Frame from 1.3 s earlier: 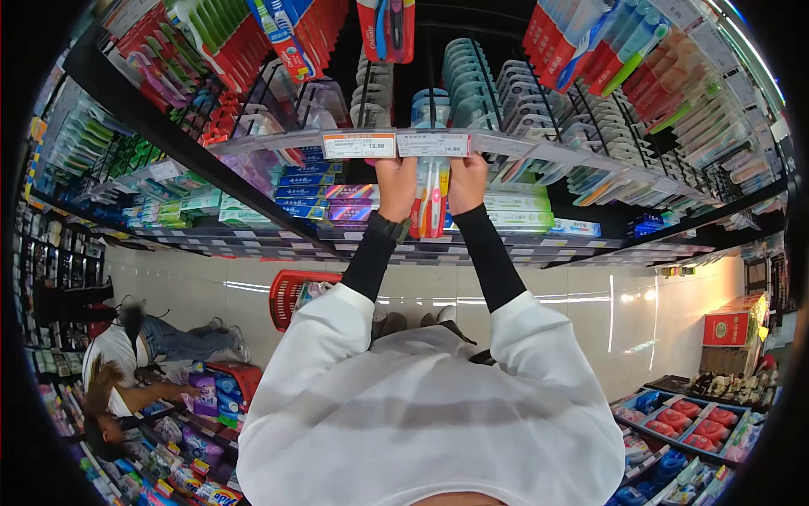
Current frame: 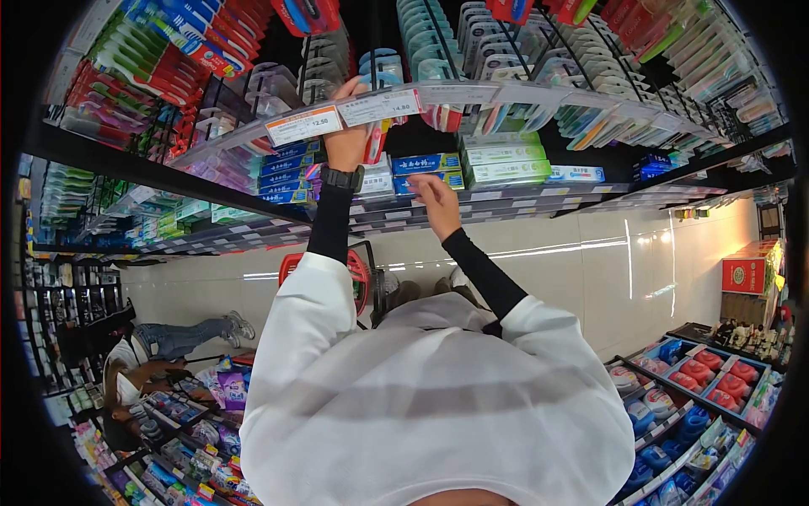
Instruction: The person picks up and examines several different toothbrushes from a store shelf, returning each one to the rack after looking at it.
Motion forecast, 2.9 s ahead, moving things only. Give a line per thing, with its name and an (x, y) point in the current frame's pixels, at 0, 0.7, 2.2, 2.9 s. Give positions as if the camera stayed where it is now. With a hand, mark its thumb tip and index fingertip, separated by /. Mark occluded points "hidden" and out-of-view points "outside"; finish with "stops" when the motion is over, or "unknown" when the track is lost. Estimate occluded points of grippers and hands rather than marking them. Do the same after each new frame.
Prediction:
red and pink toothbrush pack: (375, 134) (399, 139) hidden hidden
red shopping basket with goods: (331, 280) (331, 280) (294, 276) (260, 274)
left hand: (366, 100)/(363, 86) (365, 99)/(358, 87) (345, 277)/(341, 282) (297, 270)/(295, 275)
right hand: (424, 183)/(415, 180) (429, 184)/(423, 176) (447, 220)/(444, 214) (402, 217)/(404, 183)

